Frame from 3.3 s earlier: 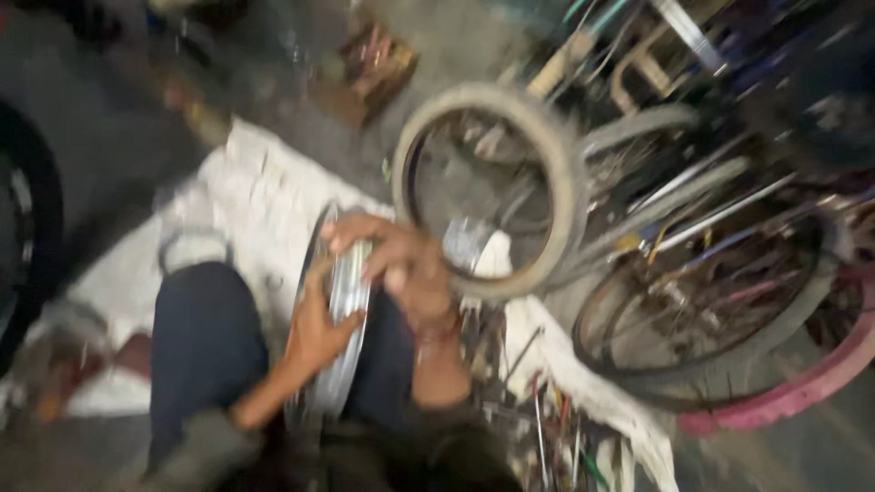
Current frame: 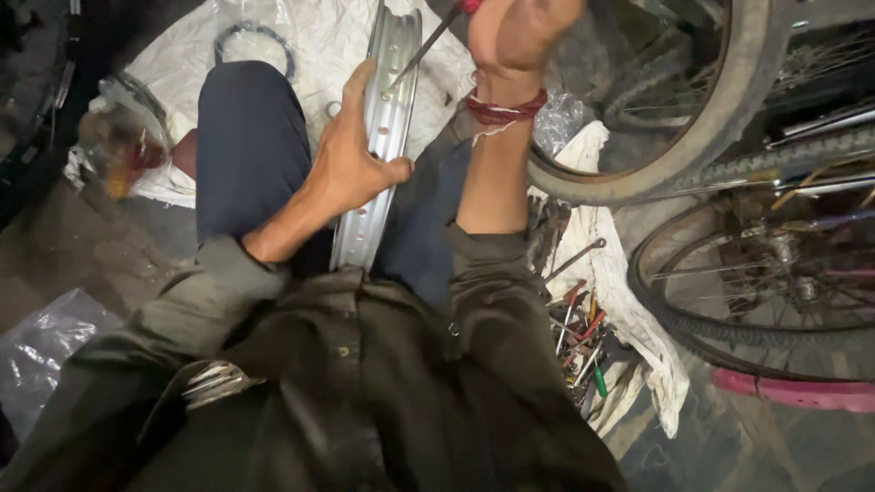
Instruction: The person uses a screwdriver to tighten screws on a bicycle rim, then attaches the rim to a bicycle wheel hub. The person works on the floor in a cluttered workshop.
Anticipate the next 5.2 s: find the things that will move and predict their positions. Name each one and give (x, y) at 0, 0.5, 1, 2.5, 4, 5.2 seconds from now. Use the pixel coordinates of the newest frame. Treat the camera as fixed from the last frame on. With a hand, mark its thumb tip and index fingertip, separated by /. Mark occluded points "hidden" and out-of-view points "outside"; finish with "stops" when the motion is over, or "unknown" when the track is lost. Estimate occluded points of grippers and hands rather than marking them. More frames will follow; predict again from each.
red-handled screwdriver: hidden hidden (478, 17) (594, 142) (407, 51) hidden
left hand: (402, 161)/(363, 57) (401, 160)/(372, 60) (408, 163)/(400, 80) (418, 114)/(399, 67) (404, 131)/(385, 98) (404, 172)/(386, 133)

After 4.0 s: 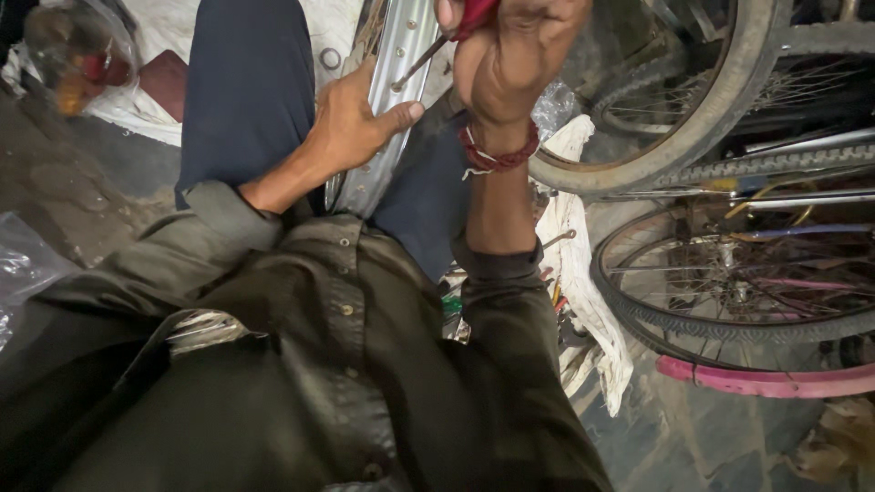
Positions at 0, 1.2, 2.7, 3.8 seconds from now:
silver spoked wheel rim: (394, 98) (386, 120) (429, 75) (409, 95)
red-handled screwdriver: (459, 27) hidden hidden (580, 90)
left hand: (416, 108)/(399, 70) (411, 150)/(396, 107) (353, 94)/(349, 88) (397, 128)/(387, 87)
right hand: (528, 3)/(507, 14) (385, 67)/(344, 40) (345, 203)/(335, 193) (631, 72)/(624, 29)

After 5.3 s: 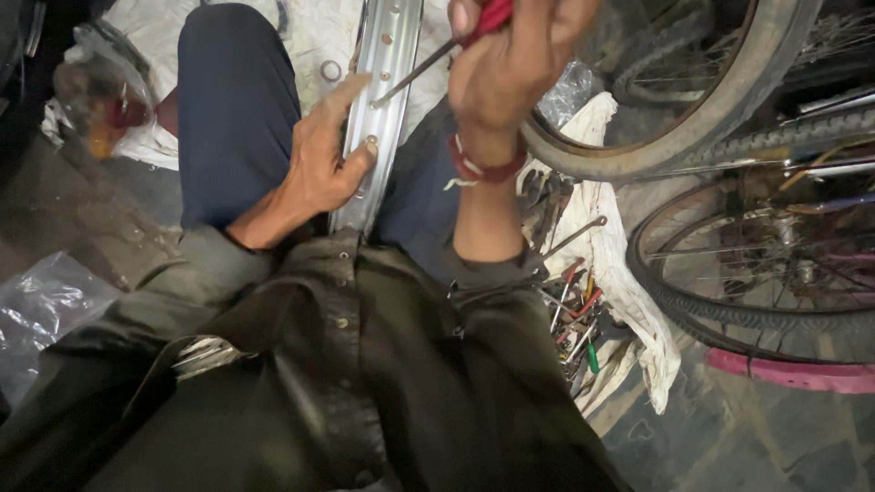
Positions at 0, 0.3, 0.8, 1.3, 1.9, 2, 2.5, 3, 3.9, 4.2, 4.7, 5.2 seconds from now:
red-handled screwdriver: (469, 33) (454, 59) (473, 82) (485, 74) (469, 51) (469, 60) (463, 79) (471, 57) (478, 83) (480, 106) (485, 87) (485, 110)
left hand: (367, 144)/(357, 81) (381, 143)/(342, 52) (400, 171)/(349, 65) (397, 169)/(344, 57) (397, 165)/(383, 98) (397, 167)/(375, 89) (397, 168)/(347, 63) (399, 167)/(379, 102) (395, 180)/(360, 80) (395, 181)/(355, 72) (393, 185)/(347, 79) (398, 176)/(372, 125)
right hand: outside (538, 16)/outside (589, 60)/(554, 21) (595, 71)/(546, 32) (608, 22)/(514, 5) (615, 27)/(540, 1) (610, 17)/(538, 31) (604, 21)/outside (578, 66)/(540, 39) (549, 119)/(557, 63) (502, 76)/(590, 29) (486, 110)/(566, 74)

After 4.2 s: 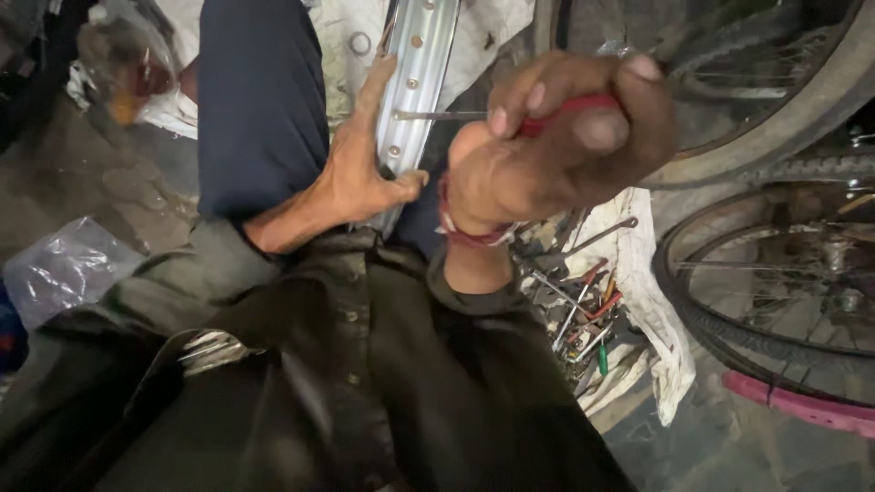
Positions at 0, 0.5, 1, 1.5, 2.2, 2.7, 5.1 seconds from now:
silver spoked wheel rim: (406, 116) (403, 110) (399, 122) (397, 130) (392, 158) (382, 172) (462, 96)
red-handled screwdriver: (520, 120) (524, 93) (522, 118) (494, 117) (472, 162) (444, 189) (533, 159)
left hand: (416, 178)/(382, 61) (413, 181)/(373, 67) (419, 174)/(396, 120) (414, 170)/(395, 118) (395, 154)/(375, 89) (382, 165)/(392, 144) (460, 170)/(468, 145)
right hand: (596, 141)/(612, 79) (544, 83)/(649, 38) (522, 117)/(617, 87) (514, 122)/(571, 73) (495, 168)/(541, 119) (538, 238)/(480, 191) (653, 168)/(641, 150)

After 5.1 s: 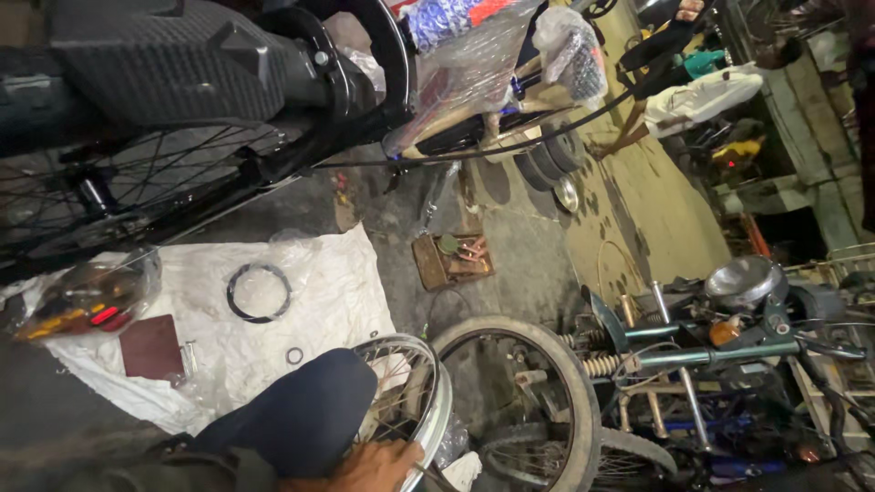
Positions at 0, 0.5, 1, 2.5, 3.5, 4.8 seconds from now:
silver spoked wheel rim: (417, 417) (417, 422) (395, 428) (394, 425) (416, 395) (416, 422)
red-handled screwdriver: (435, 478) (498, 476) (488, 428) (512, 442) (527, 417) (508, 406)
left hand: (401, 475)/(411, 455) (398, 465)/(410, 444) (390, 438)/(399, 423) (395, 420)/(400, 405) (411, 410)/(415, 366) (428, 408)/(436, 393)
right hand: outside/(509, 490) (520, 485)/(515, 459) (504, 435)/(548, 421) (495, 444)/(551, 427) (507, 411)/(581, 424) (477, 400)/(548, 395)

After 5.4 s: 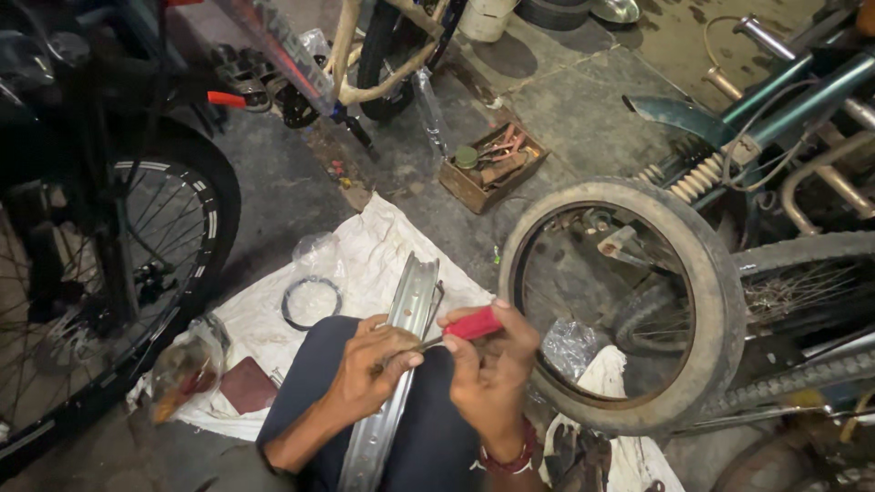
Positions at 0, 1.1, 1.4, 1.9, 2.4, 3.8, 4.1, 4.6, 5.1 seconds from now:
silver spoked wheel rim: (394, 372) (405, 363) (413, 343) (413, 340) (412, 364) (416, 331) (415, 335) stops
red-handled screwdriver: (454, 331) (468, 342) (458, 329) (465, 324) (473, 320) (493, 282) (479, 282) (468, 283) (464, 284)
left hand: (419, 357)/(418, 352) (419, 357)/(417, 355) (420, 354)/(418, 352) (426, 356)/(418, 348) (417, 363)/(411, 346) (423, 353)/(403, 312) (422, 356)/(413, 328) stops
right hand: (450, 334)/(496, 302) (477, 355)/(479, 334) (475, 333)/(488, 308) (495, 336)/(480, 305) (503, 317)/(502, 283) (492, 268)/(569, 241) (480, 266)/(513, 245) (472, 267)/(500, 241) (455, 281)/(481, 247)

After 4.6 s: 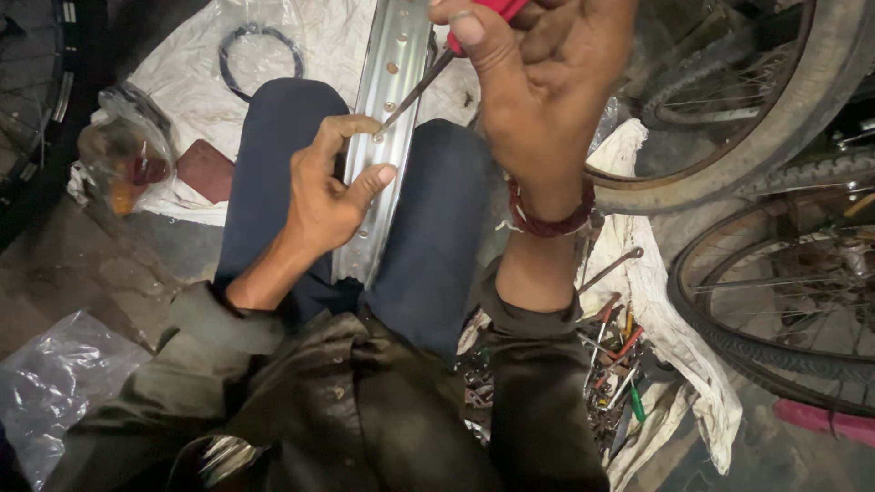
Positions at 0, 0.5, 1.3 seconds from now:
red-handled screwdriver: (455, 45) (446, 48) (497, 35)
left hand: (394, 166)/(371, 132) (392, 166)/(370, 130) (394, 159)/(345, 77)
right hand: (462, 11)/outside (431, 43)/outside (505, 20)/outside

